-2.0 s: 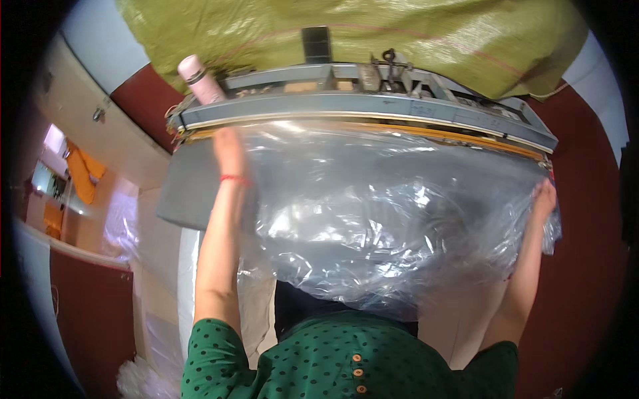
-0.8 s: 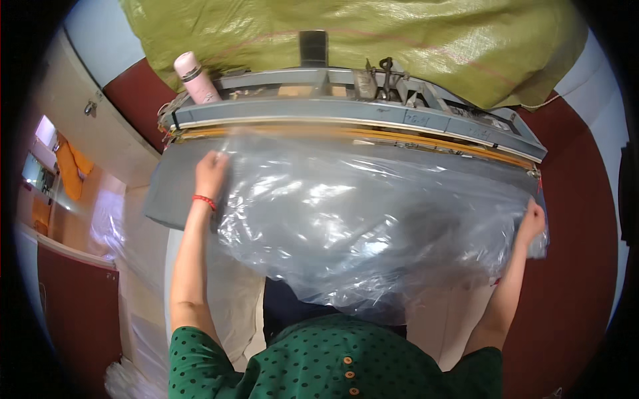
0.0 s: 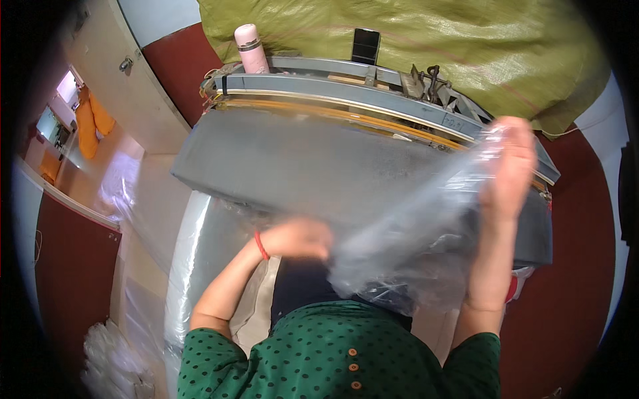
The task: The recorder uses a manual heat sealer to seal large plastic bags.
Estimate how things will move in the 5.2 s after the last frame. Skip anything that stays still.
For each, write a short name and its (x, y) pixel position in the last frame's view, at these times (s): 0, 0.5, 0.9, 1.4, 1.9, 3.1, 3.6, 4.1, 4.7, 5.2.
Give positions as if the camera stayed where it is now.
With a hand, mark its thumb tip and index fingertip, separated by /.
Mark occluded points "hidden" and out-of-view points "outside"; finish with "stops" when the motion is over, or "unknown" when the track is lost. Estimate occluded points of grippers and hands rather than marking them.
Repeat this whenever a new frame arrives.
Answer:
clear plastic bag: (419, 234) (349, 202) (375, 210) (391, 226) (426, 230) (387, 204) (367, 217) (380, 216) (396, 199) (388, 197)
left hand: (324, 255)/(325, 242) (140, 128)/(130, 128) (228, 133)/(222, 118) (430, 292)/(434, 285) (433, 240)/(438, 230) (233, 124)/(240, 106) (307, 159)/(306, 149) (316, 138)/(314, 133) (262, 102)/(261, 109) (262, 103)/(266, 108)
right hand: (505, 126)/(497, 129) (552, 210)/(550, 211) (545, 231)/(545, 235) stops

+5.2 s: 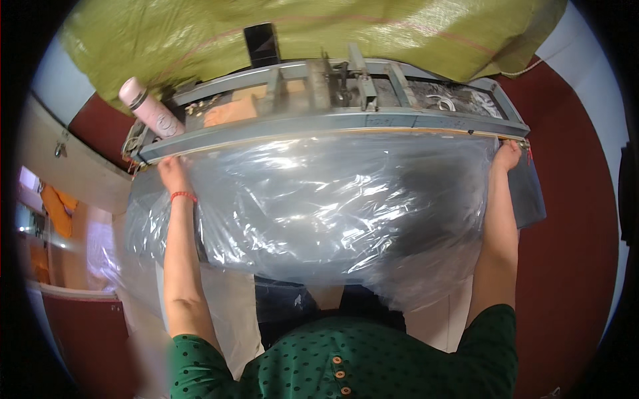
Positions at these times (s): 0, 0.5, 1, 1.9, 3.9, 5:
clear plastic bag: (329, 214) (276, 236) (355, 225) (357, 244) (347, 208) (365, 207)
left hand: (174, 154)/(179, 158) (141, 216)/(138, 214) (204, 260)/(183, 235) (216, 262)/(211, 254) (170, 161)/(176, 163) (151, 187)/(146, 184)
right hand: (506, 135)/(508, 134) (328, 154)/(332, 157) (505, 178)/(509, 183) (508, 181)/(512, 185) (515, 153)/(513, 152) (545, 215)/(546, 211)

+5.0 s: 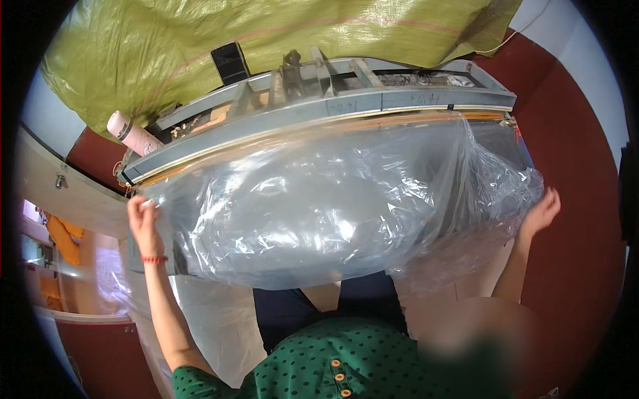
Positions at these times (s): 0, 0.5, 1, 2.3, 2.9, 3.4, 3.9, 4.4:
clear plastic bag: (334, 204) (399, 224) (428, 242) hidden hidden hidden hidden hidden
large clear plastic sheet: hidden hidden hidden (188, 320) (190, 345) (223, 334) (261, 298) (276, 243)
left hand: (148, 204)/(144, 202) (305, 259)/(296, 245) (348, 269)/(350, 254) (190, 320)/(190, 319) (256, 348)/(251, 340) (210, 302)/(203, 298) (144, 282)/(145, 277) (170, 212)/(159, 205)
right hand: (548, 194)/(550, 190) (522, 258)/(521, 255) (528, 300)/(527, 299) (345, 279)/(337, 267) (267, 329)/(260, 324) (353, 310)/(346, 298) (536, 208)/(537, 205) (505, 189)/(504, 174)

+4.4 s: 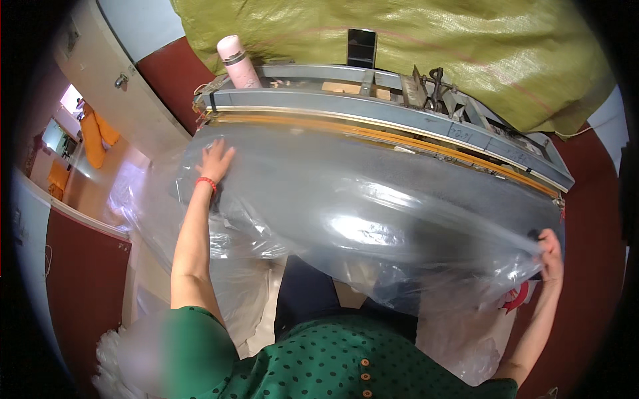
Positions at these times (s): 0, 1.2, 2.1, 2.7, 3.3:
large clear plastic sheet: (354, 224) (293, 228) (262, 241) (224, 237) (185, 278)
left hand: (236, 153)/(224, 141) (176, 200)/(169, 190) (183, 383)/(185, 386) (183, 383)/(185, 381) (206, 277)/(197, 250)
right hand: (542, 251)/(544, 239) (535, 214)/(544, 203) (481, 173)/(486, 153) (462, 162)/(464, 145) (256, 268)/(248, 232)

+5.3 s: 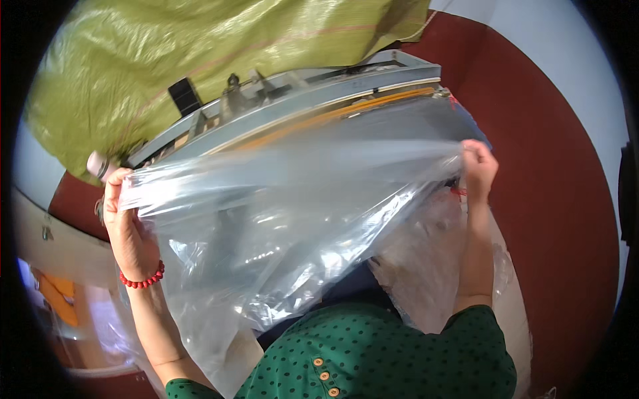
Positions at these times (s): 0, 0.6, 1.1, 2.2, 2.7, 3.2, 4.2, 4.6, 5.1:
large clear plastic sheet: (290, 224) (334, 212) (338, 211) (253, 258) (245, 262) (257, 258) (282, 214) (272, 226) (210, 273)
left hand: (127, 183)/(127, 172) (221, 204)/(218, 209) (222, 206)/(218, 211) (141, 293)/(145, 293) (162, 265)/(148, 248) (156, 231)/(152, 233) (132, 214)/(133, 220) (132, 213)/(133, 212) (117, 278)/(116, 277)
right hand: (467, 148)/(465, 144) (450, 124)/(442, 138) (439, 145)/(443, 142) (429, 115)/(431, 112) (437, 112)/(444, 116) (481, 124)/(482, 124) (418, 92)/(421, 97) (433, 93)/(430, 94) (161, 214)/(157, 196)

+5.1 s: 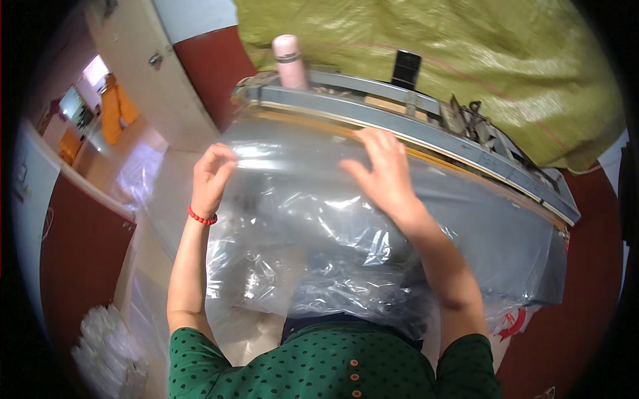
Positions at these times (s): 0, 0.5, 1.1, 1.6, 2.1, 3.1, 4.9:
large clear plastic sheet: (344, 239) (367, 265) (389, 271) (441, 268) (439, 273) (371, 257) (409, 233)
left hand: (233, 163)/(233, 161) (245, 271)/(247, 265) (247, 151)/(241, 141) (305, 123)/(304, 121) (474, 327)/(474, 327) (282, 192)/(279, 175) (274, 117)/(274, 120)
right hand: (350, 155)/(362, 137) (523, 220)/(523, 222) (563, 276)/(561, 281) (558, 267)/(559, 272) (559, 270)/(558, 272) (560, 270)/(562, 275) (557, 227)/(557, 228)

